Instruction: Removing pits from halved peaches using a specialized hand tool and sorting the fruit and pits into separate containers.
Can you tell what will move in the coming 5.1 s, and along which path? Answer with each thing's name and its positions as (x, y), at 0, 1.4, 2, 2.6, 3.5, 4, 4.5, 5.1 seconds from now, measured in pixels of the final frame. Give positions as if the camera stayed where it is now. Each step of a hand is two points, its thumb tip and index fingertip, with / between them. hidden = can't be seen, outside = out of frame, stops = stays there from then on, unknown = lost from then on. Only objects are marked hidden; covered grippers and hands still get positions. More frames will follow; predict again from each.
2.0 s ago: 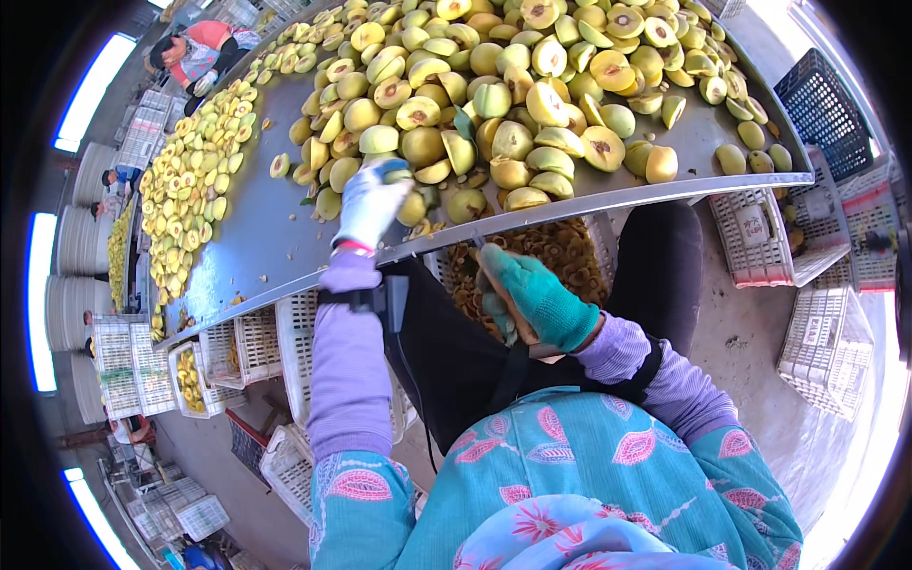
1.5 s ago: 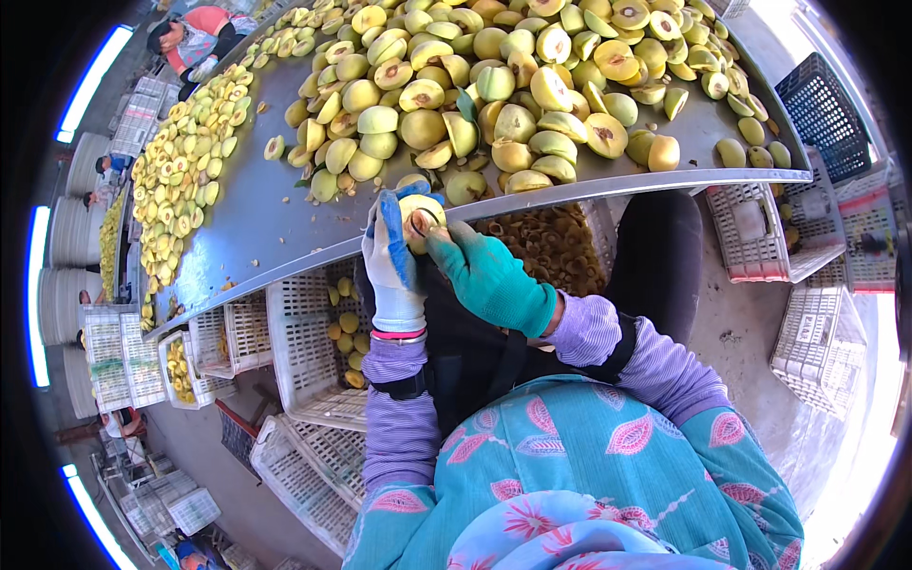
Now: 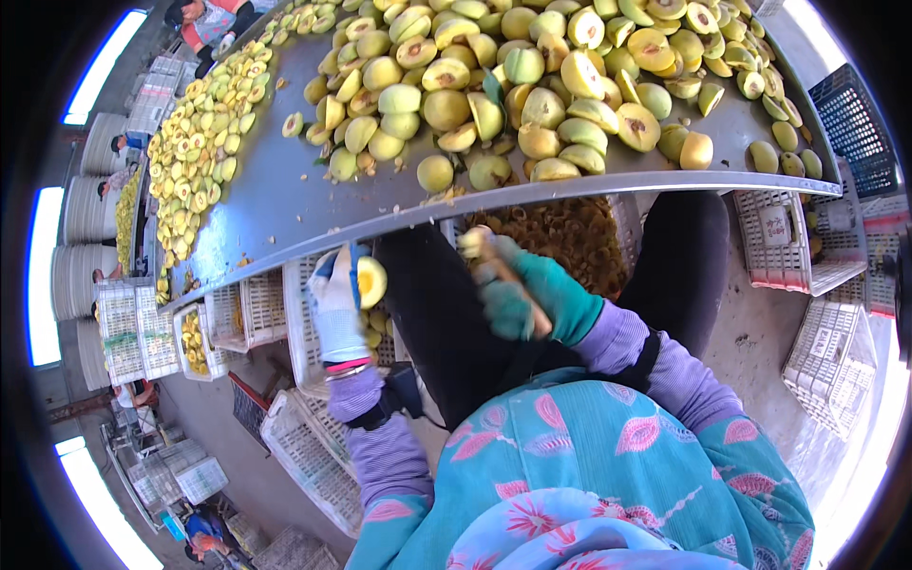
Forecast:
wooden-handled pitting tool: (513, 285) (463, 228) (486, 292) (531, 252) (466, 234) (473, 297) (534, 220) (466, 226)
peach half: (435, 172) (452, 214) (464, 228) hidden hidden hidden hidden hidden
peach half: (457, 138) (457, 138) (457, 138) (458, 152) (460, 214) (398, 249) hidden hidden
peach half: (486, 117) (486, 117) (486, 117) (486, 117) (486, 117) (486, 117) (455, 142) (450, 213)
left hand: (350, 239)/(362, 239) (428, 192)/(433, 184) (436, 183)/(472, 188) (466, 146)/(429, 133) (423, 187)/(445, 181) (367, 226)/(390, 216) (445, 133)/(443, 106) (421, 183)/(426, 171)
right hand: (497, 242)/(492, 281) (461, 253)/(459, 226) (468, 234)/(457, 286) (521, 201)/(507, 238) (462, 240)/(471, 247) (456, 244)/(462, 299) (525, 210)/(520, 230) (459, 237)/(475, 233)

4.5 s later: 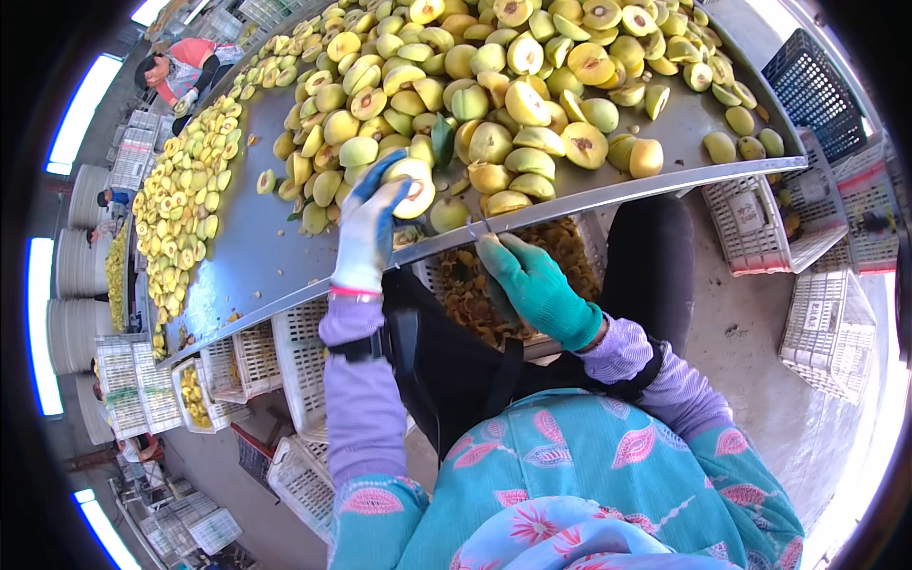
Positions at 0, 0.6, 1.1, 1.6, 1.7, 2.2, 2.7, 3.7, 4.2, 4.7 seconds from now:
wooden-handled pitting tool: (496, 249) (433, 263) (451, 312) (452, 301) (456, 307) (505, 313) (449, 246) (459, 328) (479, 313) (428, 250)
peach half: (409, 187) (413, 253) (423, 248) (428, 240) (433, 246) hidden hidden hidden hidden hidden
peach half: (449, 214) (449, 214) (449, 214) (449, 214) (449, 214) (449, 214) (421, 238) (430, 265) hidden hidden
peach half: (395, 147) (395, 147) (395, 147) (395, 147) (395, 147) (395, 147) (395, 147) (395, 147) (395, 147) (394, 239)
left hand: (404, 177)/(401, 149) (387, 226)/(392, 214) (395, 225)/(407, 212) (406, 215)/(418, 203) (404, 222)/(429, 216) (349, 238)/(337, 242) (401, 234)/(413, 198) (401, 231)/(425, 226) (392, 186)/(383, 148) (369, 226)/(388, 202)
right hand: (484, 242)/(484, 261) (426, 274)/(442, 268) (424, 254)/(431, 300) (433, 250)/(429, 291) (438, 254)/(435, 293) (486, 263)/(482, 292) (441, 260)/(452, 250) (435, 278)/(425, 310) (462, 270)/(455, 309) (423, 257)/(438, 254)

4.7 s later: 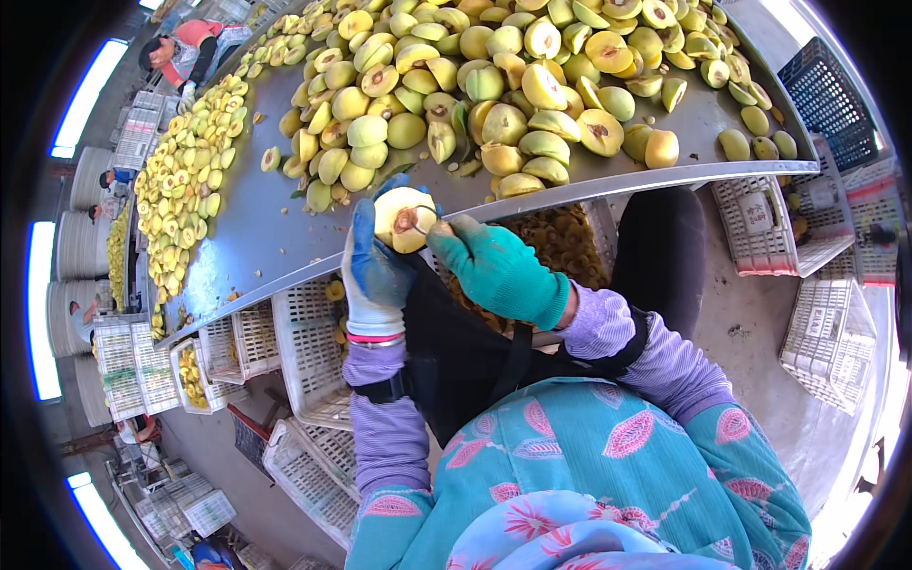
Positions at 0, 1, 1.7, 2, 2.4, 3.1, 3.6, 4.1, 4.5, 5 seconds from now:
wooden-handled pitting tool: (439, 231) (448, 239) (450, 302) (471, 285) (492, 276) (451, 220) (451, 218) (457, 240) (463, 185) (449, 247)
peach half: (405, 218) (438, 224) (427, 237) (344, 280) hidden hidden hidden hidden hidden hidden
peach half: (368, 131) (368, 131) (368, 131) (368, 131) (363, 123) (404, 241) (421, 244) (426, 241) (429, 221) (426, 233)
left hand: (379, 204)/(399, 182) (399, 208)/(409, 194) (390, 215)/(412, 207) (315, 259)/(342, 252) (368, 133)/(363, 105) (386, 223)/(399, 200) (407, 223)/(425, 204) (427, 224)/(420, 198) (409, 211)/(414, 196) (422, 222)/(405, 203)
right hand: (433, 238)/(449, 236) (457, 277)/(442, 229) (424, 252)/(425, 300) (459, 233)/(461, 275) (471, 228)/(468, 266) (425, 236)/(448, 214) (425, 246)/(436, 220) (447, 251)/(470, 251) (459, 196)/(469, 195) (448, 256)/(463, 257)

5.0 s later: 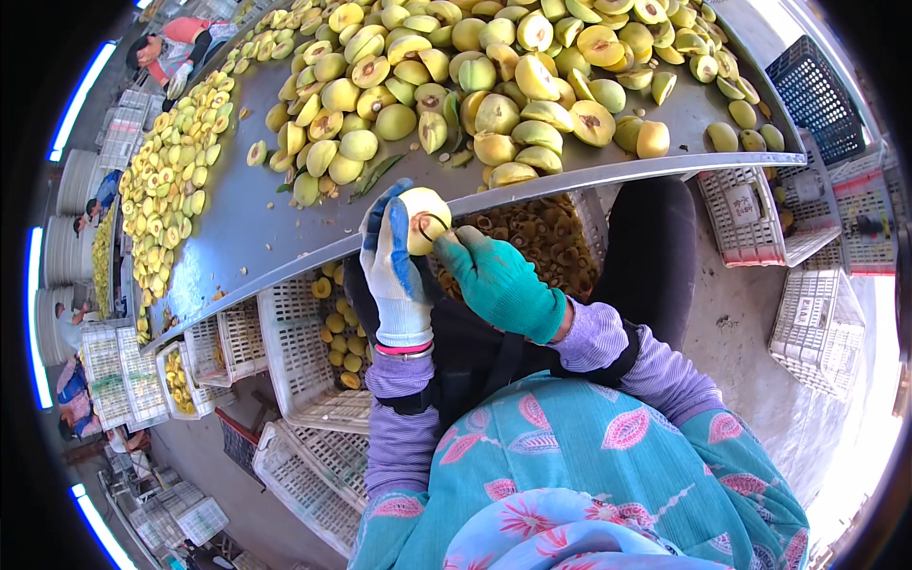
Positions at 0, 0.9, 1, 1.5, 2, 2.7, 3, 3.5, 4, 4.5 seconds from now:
wooden-handled pitting tool: (443, 235) (448, 244) (442, 244) (465, 295) (459, 297) (468, 301) (472, 293) (473, 299) (484, 282) (426, 227)
peach half: (422, 219) (445, 219) (446, 220) (458, 227) (455, 224) (454, 227) (450, 227) (443, 238) hidden hidden
peach half: (359, 145) (359, 145) (359, 145) (359, 145) (359, 145) (359, 145) (359, 145) (359, 145) (355, 151) (400, 219)
left hand: (415, 209)/(398, 190) (416, 192)/(429, 191) (418, 187)/(430, 188) (441, 190)/(444, 198) (445, 186)/(443, 192) (423, 191)/(440, 192) (417, 192)/(443, 193) (414, 202)/(448, 202) (350, 161)/(347, 130) (396, 199)/(398, 178)
right hand: (443, 244)/(457, 246) (447, 258)/(440, 235) (448, 259)/(438, 234) (446, 242)/(445, 275) (448, 229)/(437, 280) (447, 234)/(445, 278) (457, 226)/(443, 276) (450, 239)/(450, 280) (464, 248)/(466, 279) (422, 235)/(439, 231)

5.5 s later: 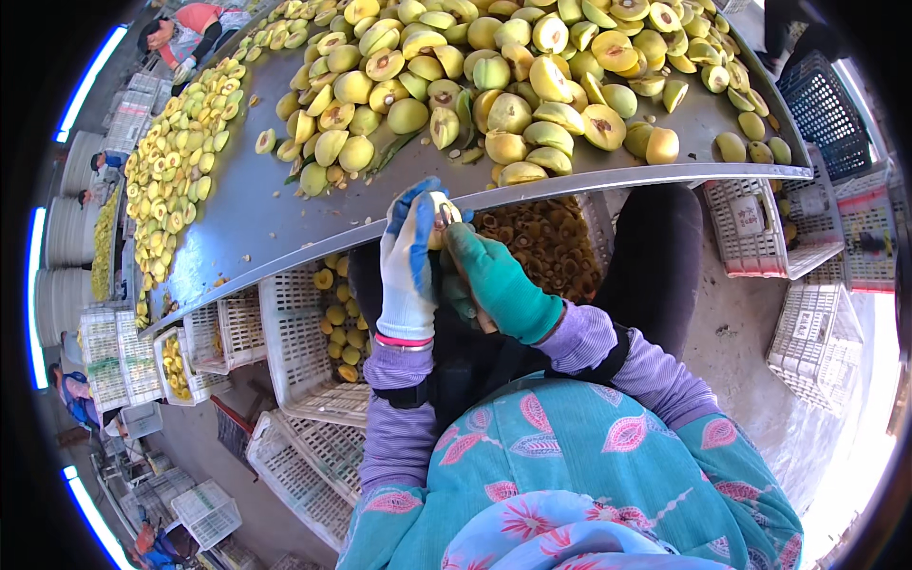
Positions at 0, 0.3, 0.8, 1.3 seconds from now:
wooden-handled pitting tool: (467, 278) (448, 252) (455, 246) (458, 237)
peach half: (439, 219) (439, 229) (454, 219) (457, 209)
left hand: (420, 196)/(434, 187) (410, 197)/(429, 198) (426, 193)/(444, 187) (439, 174)/(448, 184)
right hand: (454, 227)/(443, 257) (443, 257)/(443, 255) (448, 262)/(447, 232) (445, 236)/(440, 240)

